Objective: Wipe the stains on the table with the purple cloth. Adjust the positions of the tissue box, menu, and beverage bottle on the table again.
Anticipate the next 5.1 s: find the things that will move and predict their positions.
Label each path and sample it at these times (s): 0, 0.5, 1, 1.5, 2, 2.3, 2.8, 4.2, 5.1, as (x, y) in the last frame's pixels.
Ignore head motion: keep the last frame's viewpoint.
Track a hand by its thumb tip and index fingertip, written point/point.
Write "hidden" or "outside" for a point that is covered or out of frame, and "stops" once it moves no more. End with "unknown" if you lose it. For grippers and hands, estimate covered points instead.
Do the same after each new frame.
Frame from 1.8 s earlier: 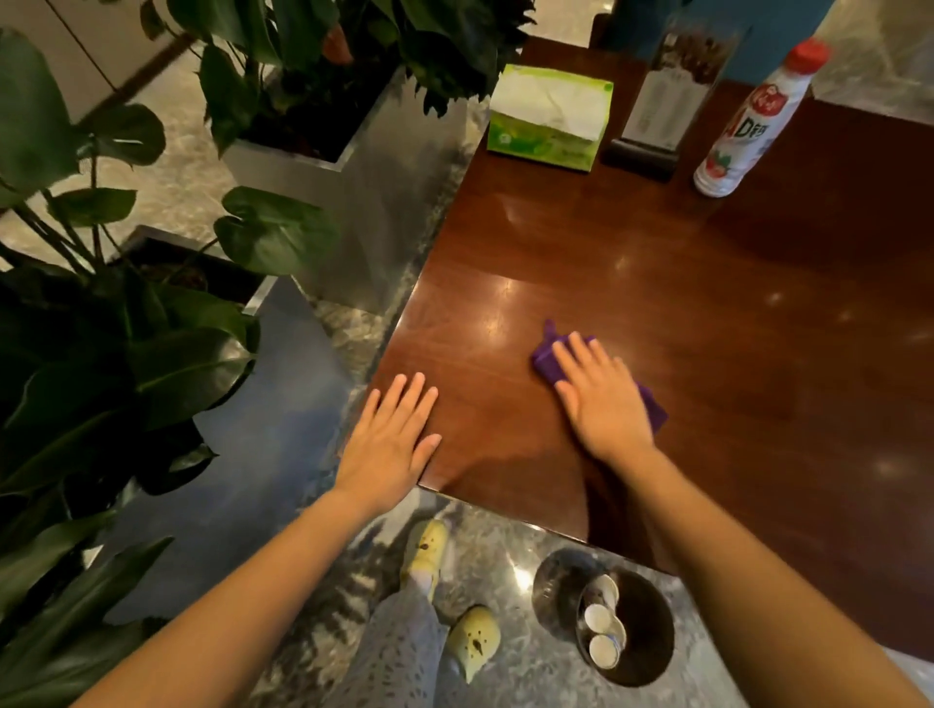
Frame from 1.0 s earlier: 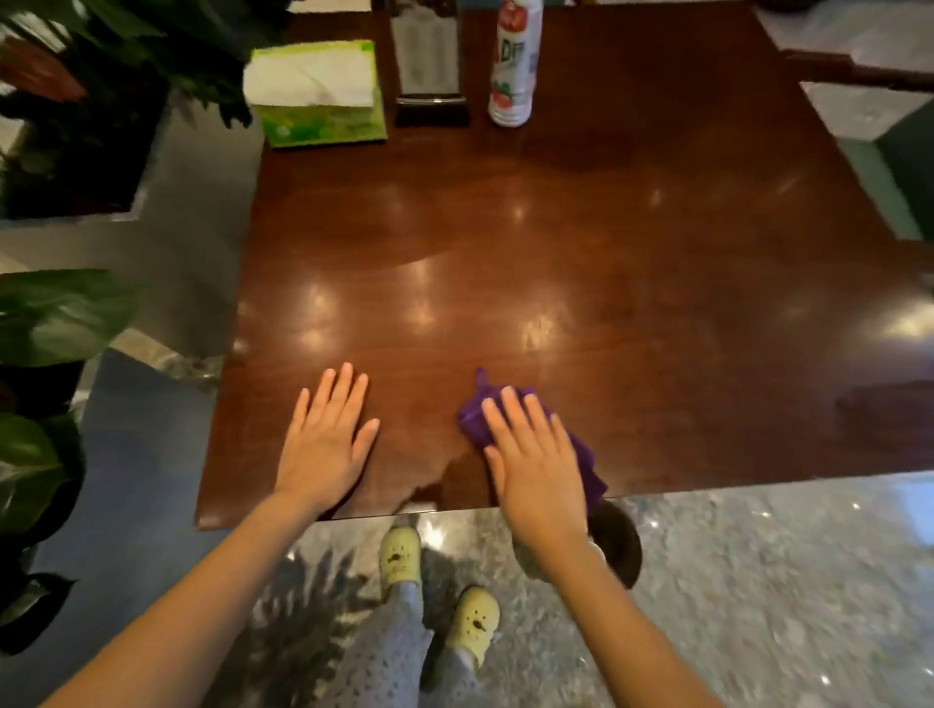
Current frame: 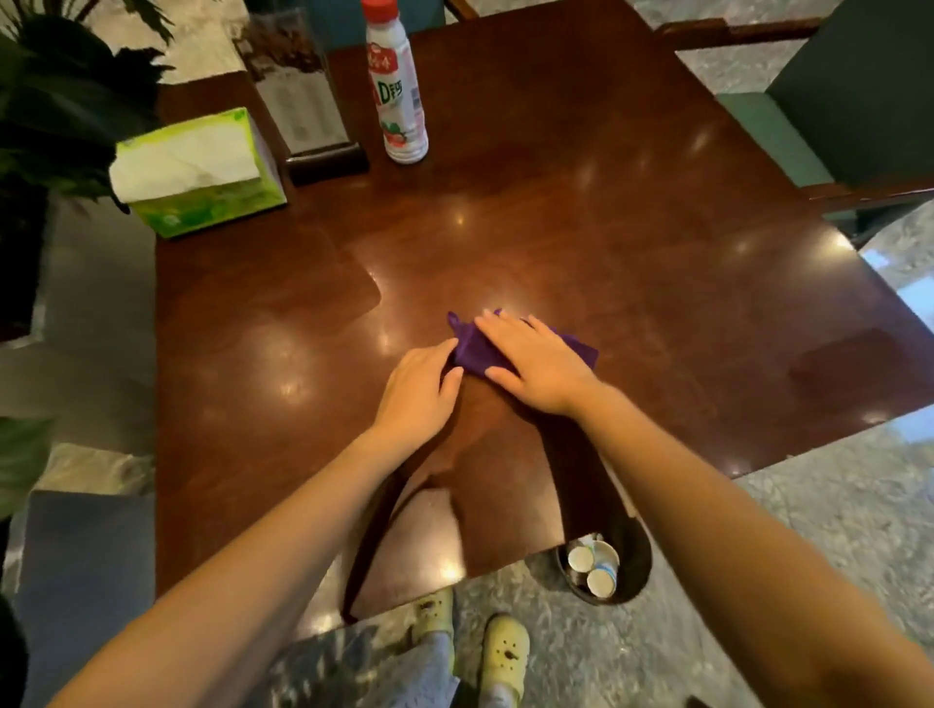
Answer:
purple cloth: (518, 353) (538, 362) (593, 339) (905, 277) outside (922, 375) outside (893, 375) hidden
left hand: (458, 363)/(456, 333) (501, 355)/(503, 309) (559, 338)/(565, 316) (847, 240)/(854, 237) (927, 280)/outside (905, 435)/(901, 405) (933, 419)/(917, 406) (905, 406)/(902, 357) (565, 194)/(537, 134)
right hand: (488, 367)/(479, 317) (565, 362)/(571, 342) (657, 330)/(653, 317) outside outside outside outside outside/(930, 348) (674, 126)/(694, 65)

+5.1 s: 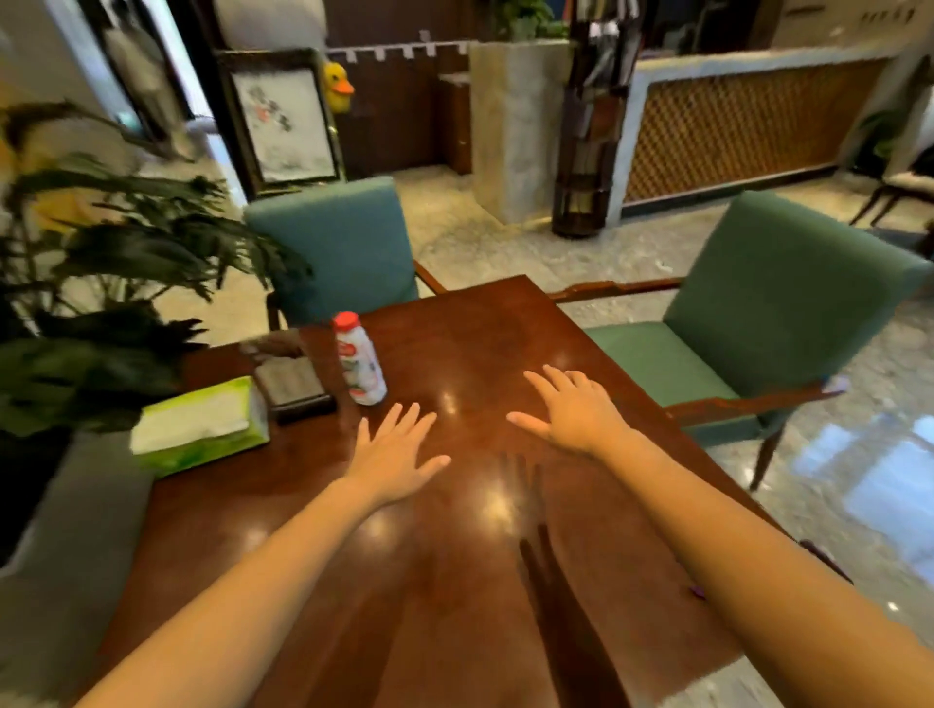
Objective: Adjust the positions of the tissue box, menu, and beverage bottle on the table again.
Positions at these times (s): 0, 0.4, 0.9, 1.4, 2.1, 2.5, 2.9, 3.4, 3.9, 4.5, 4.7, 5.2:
green tissue pack: (201, 425) (201, 425) (201, 425) (201, 425) (205, 433) (165, 496) (165, 531) (158, 535) stops
clear acrylic menu stand: (289, 378) (289, 378) (289, 378) (289, 378) (283, 381) (275, 432) (281, 467) (290, 474) stops
white beverage bottle with red cap: (359, 361) (359, 361) (359, 361) (359, 361) (359, 361) (359, 361) (359, 361) (359, 361) (359, 361) (358, 356) (360, 358) (385, 412)
left hand: (449, 453)/(433, 409) (187, 460)/(174, 418) (160, 448)/(147, 411) (223, 428)/(198, 380) (214, 443)/(212, 392) (181, 511)/(178, 447) (185, 554)/(185, 481) (204, 542)/(194, 469) (197, 491)/(203, 457) (214, 490)/(209, 467) stops
right hand: (510, 413)/(526, 368) (270, 418)/(301, 372) (220, 402)/(247, 359) (261, 364)/(254, 331) (266, 354)/(255, 345) (253, 395)/(248, 392) (260, 433)/(249, 429) (250, 454)/(253, 431) (335, 387)/(368, 353) (333, 363)/(359, 339) (337, 365)/(361, 339) (362, 424)/(377, 387)

